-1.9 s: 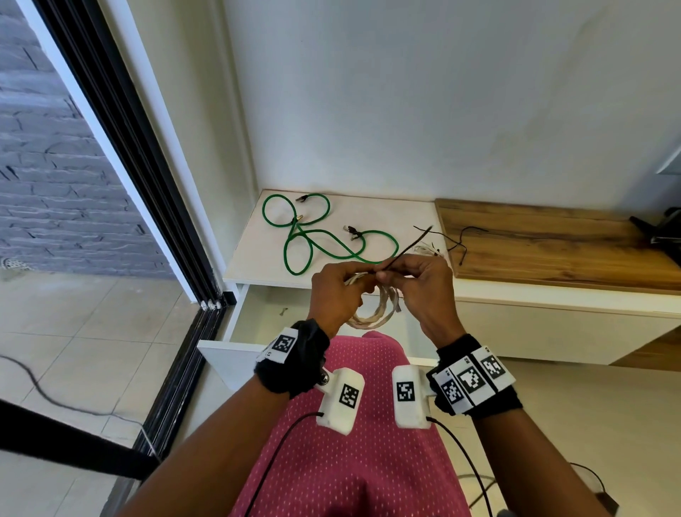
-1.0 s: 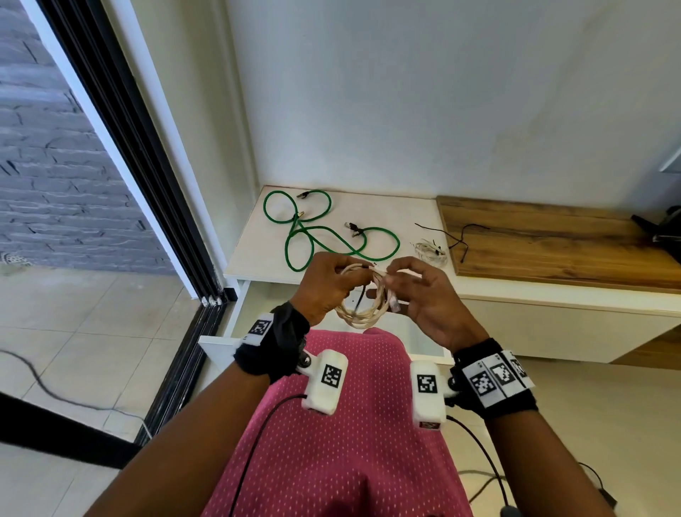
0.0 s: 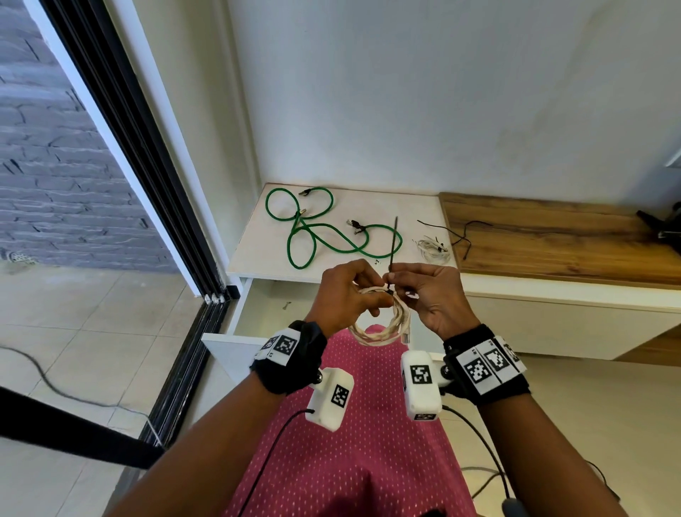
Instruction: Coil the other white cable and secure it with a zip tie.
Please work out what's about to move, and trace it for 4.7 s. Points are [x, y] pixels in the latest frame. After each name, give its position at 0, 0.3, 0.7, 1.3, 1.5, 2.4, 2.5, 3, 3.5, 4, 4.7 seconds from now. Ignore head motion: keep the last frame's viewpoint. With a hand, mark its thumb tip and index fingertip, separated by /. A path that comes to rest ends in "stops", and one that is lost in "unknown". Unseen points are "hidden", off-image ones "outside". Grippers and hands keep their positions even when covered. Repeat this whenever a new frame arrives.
coiled white cable: [380, 317] [379, 309] [382, 314] [362, 304] [366, 297] [383, 316] [383, 313] [380, 314] [379, 312] [378, 314] [378, 318]
black zip tie: [393, 254] [392, 242] [387, 264] [368, 278] [362, 294] [397, 273] [396, 270] [386, 288] [384, 286] [385, 288] [387, 293]
left hand: [391, 300]/[379, 286] [389, 289]/[372, 286] [383, 290]/[387, 286] [372, 284]/[371, 281] [372, 278]/[372, 270] [392, 294]/[386, 289] [393, 293]/[386, 287] [388, 299]/[380, 292] [387, 296]/[378, 287] [389, 298]/[380, 287] [391, 302]/[383, 290]
right hand: [389, 280]/[390, 271] [389, 267]/[393, 254] [385, 279]/[385, 269] [365, 315]/[362, 301] [396, 275]/[385, 275] [392, 282]/[397, 275] [393, 278]/[398, 268] [402, 285]/[399, 271] [405, 301]/[398, 283] [410, 308]/[394, 292] [401, 300]/[390, 289]

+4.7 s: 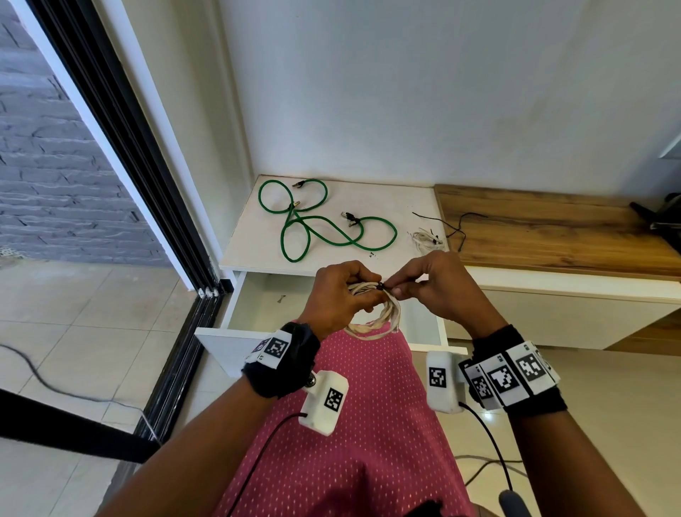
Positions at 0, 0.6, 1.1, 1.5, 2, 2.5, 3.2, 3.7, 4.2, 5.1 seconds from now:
left hand: [385, 295]/[377, 283] [386, 292]/[378, 276] [386, 297]/[378, 280] [384, 296]/[378, 279] [381, 300]/[380, 278] [382, 297]/[379, 277] [384, 297]/[381, 277] [387, 302]/[379, 281] [384, 307]/[378, 285] [374, 304]/[371, 285]
right hand: [395, 293]/[384, 282] [391, 286]/[403, 256] [388, 287]/[401, 262] [386, 285]/[395, 262] [387, 289]/[396, 249] [389, 283]/[408, 246] [392, 279]/[411, 244] [390, 283]/[407, 248] [386, 289]/[398, 255] [385, 284]/[399, 256]

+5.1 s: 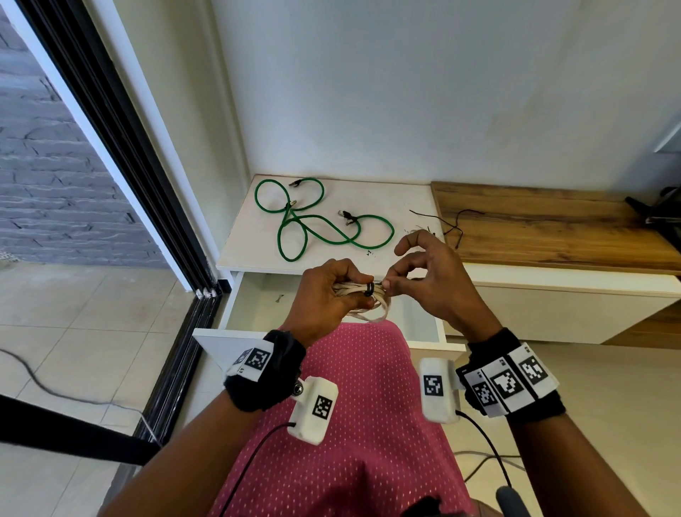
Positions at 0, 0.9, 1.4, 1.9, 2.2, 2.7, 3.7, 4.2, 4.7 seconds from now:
coiled white cable: [365, 301] [366, 299] [367, 295] [373, 306] [371, 306] [369, 304] [371, 300] [378, 292] [377, 288]
black zip tie: [370, 289] [373, 286] [374, 282] [381, 281] [379, 283] [376, 286] [376, 279] [380, 273] [375, 269]
left hand: [371, 302]/[368, 283] [374, 300]/[370, 278] [376, 296]/[372, 275] [378, 292]/[377, 277] [376, 291]/[376, 279] [378, 299]/[379, 275] [378, 290]/[367, 272] [360, 267]/[360, 267] [355, 259]/[359, 269]
right hand: [382, 283]/[396, 254] [380, 282]/[396, 253] [381, 275]/[397, 255] [391, 281]/[387, 276] [392, 285]/[385, 276] [386, 282]/[377, 280] [378, 291]/[385, 256] [379, 286]/[384, 263] [378, 280]/[384, 256]

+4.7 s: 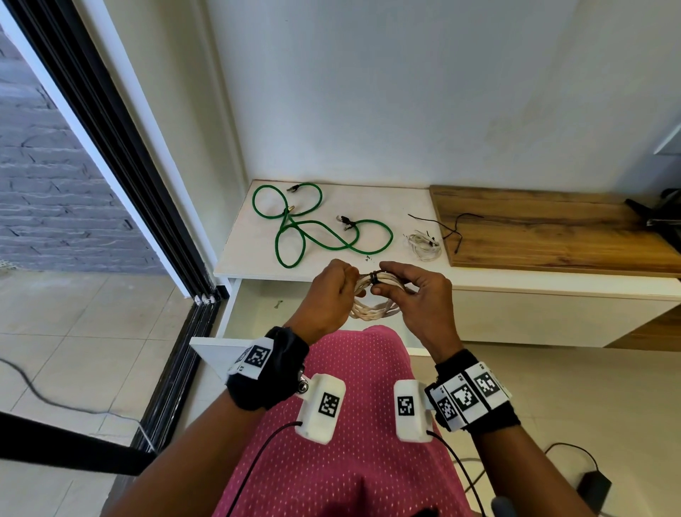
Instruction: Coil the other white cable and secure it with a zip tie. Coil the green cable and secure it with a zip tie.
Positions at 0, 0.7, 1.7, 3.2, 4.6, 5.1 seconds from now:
coiled white cable: [376, 296] [382, 288] [398, 211] hidden hidden [397, 211]
black zip tie: [373, 277] [379, 259] [405, 203] hidden hidden [404, 207]
green cable: [316, 240] [316, 240] [316, 240] [381, 203] [374, 175] [301, 261]
left hand: [353, 267]/[357, 277] [372, 277]/[359, 269] [333, 230]/[336, 227] [328, 224]/[311, 195] [297, 209]/[312, 220] [263, 183]/[282, 181]
right hand: [376, 288]/[383, 263] [392, 270]/[393, 272] [408, 219]/[416, 220] [394, 157]/[389, 154] [385, 210]/[375, 211] [325, 289]/[315, 277]

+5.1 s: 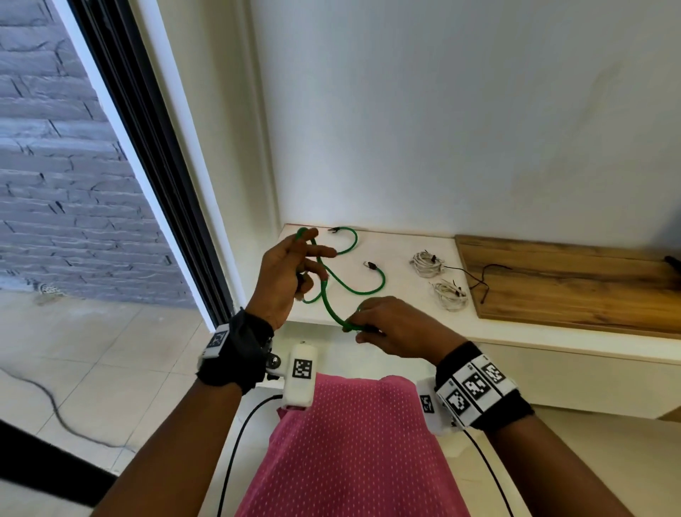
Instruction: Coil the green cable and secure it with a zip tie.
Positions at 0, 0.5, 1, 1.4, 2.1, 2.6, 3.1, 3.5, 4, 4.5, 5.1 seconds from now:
green cable: [330, 307] [373, 277] [356, 285] [335, 312] [376, 311] [374, 320] [356, 296] [335, 317] [374, 341] [351, 322] [360, 327]
left hand: [303, 236]/[320, 234] [356, 281]/[385, 291] [336, 265]/[381, 276] [334, 259]/[340, 277] [367, 294]/[397, 323] [359, 293]/[361, 319] [332, 273]/[340, 291] [324, 271]/[336, 289] [365, 299]/[382, 335] [323, 291]/[338, 308] [346, 290]/[368, 303]
right hand: [354, 338]/[344, 325] [383, 272]/[390, 259] [386, 299]/[385, 308] [368, 363]/[347, 330] [398, 299]/[390, 292] [386, 308]/[373, 305] [392, 318]/[387, 326] [371, 358]/[358, 347] [388, 306]/[387, 301] [394, 354]/[375, 346] [367, 345]/[370, 340]

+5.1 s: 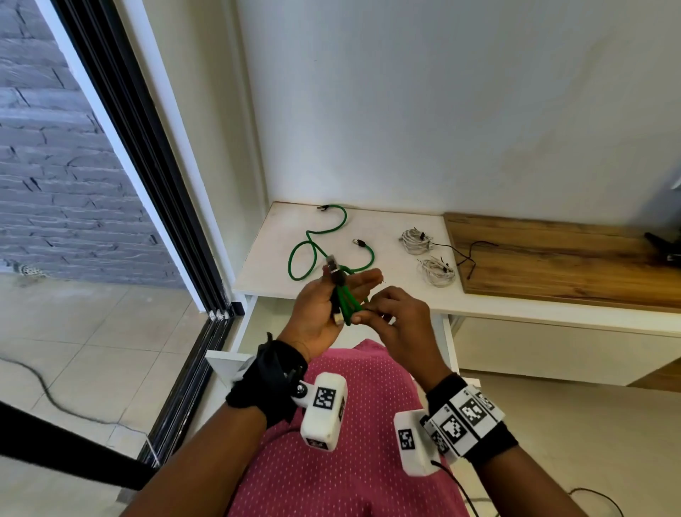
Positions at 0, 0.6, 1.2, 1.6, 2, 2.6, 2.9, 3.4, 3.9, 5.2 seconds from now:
green cable: [347, 298] [360, 287] [352, 306] [350, 308] [352, 320] [361, 313] [357, 318] [362, 307] [360, 307] [366, 305]
left hand: [333, 262]/[355, 275] [344, 255]/[359, 268] [342, 276]/[350, 287] [341, 269]/[345, 281] [345, 267]/[356, 290] [352, 266]/[368, 288] [349, 267]/[359, 292] [343, 268]/[360, 284] [348, 261]/[355, 279] [359, 273]/[364, 287]
right hand: [354, 316]/[357, 312] [370, 293]/[385, 290] [370, 292]/[360, 283] [362, 311]/[364, 280] [350, 311]/[360, 265] [364, 291]/[369, 270] [363, 296]/[370, 281] [376, 279]/[382, 274] [365, 301]/[367, 269] [381, 296]/[377, 275]

